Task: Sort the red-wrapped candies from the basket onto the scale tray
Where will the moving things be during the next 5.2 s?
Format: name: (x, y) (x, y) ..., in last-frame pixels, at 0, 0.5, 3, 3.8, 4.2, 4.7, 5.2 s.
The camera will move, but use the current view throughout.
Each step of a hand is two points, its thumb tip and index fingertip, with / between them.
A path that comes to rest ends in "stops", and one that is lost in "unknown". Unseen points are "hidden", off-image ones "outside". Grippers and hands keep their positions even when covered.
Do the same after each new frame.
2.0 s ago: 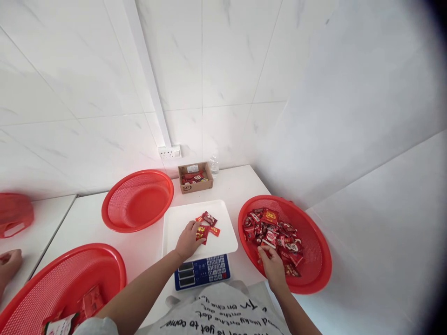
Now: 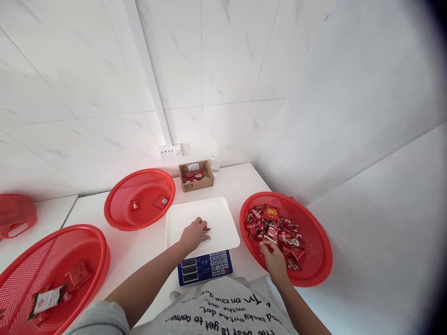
bunch of small red candies: (206, 229) (184, 208) (137, 204) stops
left hand: (208, 235)/(206, 228) (184, 210)/(184, 209) outside/(247, 318) (223, 256)/(225, 253) (234, 254)/(232, 253) (254, 250)/(250, 250) (257, 250)/(252, 250)
right hand: (260, 242)/(261, 244) (261, 242)/(261, 244) (211, 226)/(208, 225) (271, 237)/(283, 224) (286, 236)/(284, 230) (280, 238)/(287, 223) (295, 228)/(294, 224)

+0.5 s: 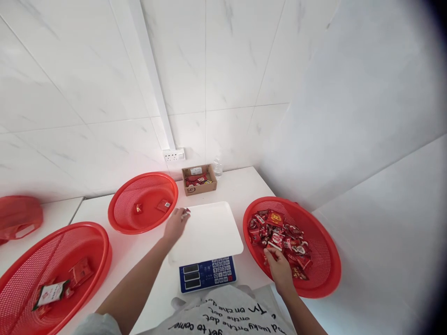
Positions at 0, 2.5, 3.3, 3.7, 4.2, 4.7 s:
bunch of small red candies: (186, 212) (140, 207) stops
left hand: (187, 214)/(187, 213) outside/(253, 330) (227, 263)/(229, 259) (238, 261)/(236, 259) (258, 257)/(254, 257) (261, 257)/(257, 257)
right hand: (265, 249)/(266, 251) (214, 231)/(211, 230) (275, 244)/(288, 230) (291, 243)/(289, 237) (285, 245)/(293, 229) (300, 235)/(300, 230)

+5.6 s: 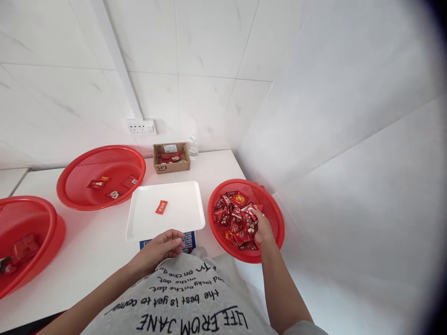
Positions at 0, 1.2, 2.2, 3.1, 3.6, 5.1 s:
red and white candy packet: (251, 216) (174, 208) (174, 189) (166, 196) stops
maroon candy with white lettering: hidden (175, 244) (181, 247) (165, 209) stops
small dark red candy: hidden hidden hidden (190, 247) (190, 248) (179, 229)
left hand: (184, 237)/(184, 238) (165, 218)/(165, 218) (177, 206)/(177, 193) (164, 217)/(165, 208) (170, 221)/(173, 210) (183, 214)/(185, 226)
right hand: (247, 209)/(244, 210) (172, 236)/(173, 232) (185, 236)/(181, 236) (182, 230)/(182, 232) (184, 231)/(182, 234) (219, 222)/(216, 216)

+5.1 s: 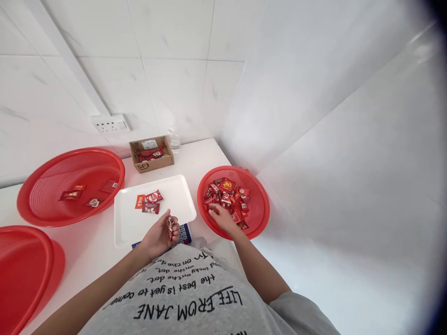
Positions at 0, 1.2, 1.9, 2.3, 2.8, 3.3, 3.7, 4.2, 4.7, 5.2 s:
small dark red candy: (170, 226) (160, 233) (157, 238) (156, 237) (164, 228) (168, 207) stops
small orange-red candy: hidden hidden hidden (215, 201) (170, 230) (145, 236) (152, 235) (161, 234) (162, 232) (167, 229)
left hand: (172, 211)/(175, 221) (162, 216)/(165, 225) (159, 220)/(163, 229) (157, 219)/(162, 229) (171, 224)/(170, 227) (148, 229)/(148, 225) (150, 224)/(151, 207) (159, 231)/(156, 233) (165, 231)/(162, 226) (168, 228)/(164, 224)
right hand: (209, 211)/(206, 206) (228, 207)/(225, 197) (213, 207)/(205, 201) (213, 204)/(210, 200) (168, 235)/(162, 231) (171, 218)/(166, 203) (167, 226)/(159, 213) (158, 241)/(154, 233) (216, 209)/(214, 203) (212, 208)/(206, 201)

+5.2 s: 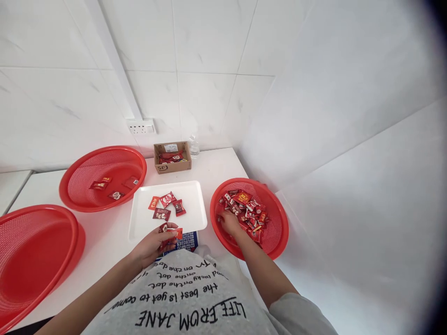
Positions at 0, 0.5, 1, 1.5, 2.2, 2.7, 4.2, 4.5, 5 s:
right hand: (223, 219)/(218, 211) (226, 218)/(222, 214) (229, 218)/(228, 212) (228, 223)/(225, 215) (230, 222)/(228, 213) (230, 221)/(226, 216) (232, 215)/(234, 207) (233, 210)/(235, 203) (235, 207)/(235, 207)

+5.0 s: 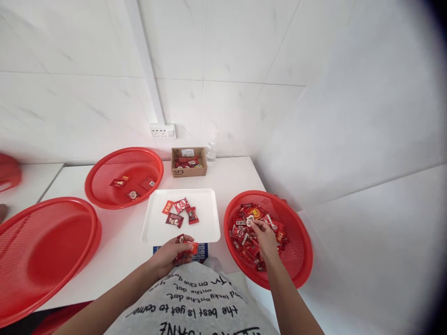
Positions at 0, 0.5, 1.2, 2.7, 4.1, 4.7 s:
red plastic basket: (124, 178) (124, 178) (124, 178) (124, 178) (17, 196) outside
small orange-red candy: (193, 248) (178, 252) (179, 228) (182, 225) stops
dark red wrapped candy: (181, 239) (167, 244) (165, 227) hidden hidden hidden
red candy with white logo: (251, 221) (206, 232) (203, 242) (229, 256) (242, 257) (241, 246)
left hand: (195, 245)/(191, 240) (181, 251)/(177, 248) (175, 232)/(176, 225) (83, 215)/(103, 197) (52, 226)/(47, 214) (28, 190)/(7, 177)
right hand: (251, 221)/(251, 221) (207, 232)/(208, 232) (203, 241)/(205, 241) (228, 250)/(229, 242) (244, 249)/(249, 243) (243, 240)/(246, 235)

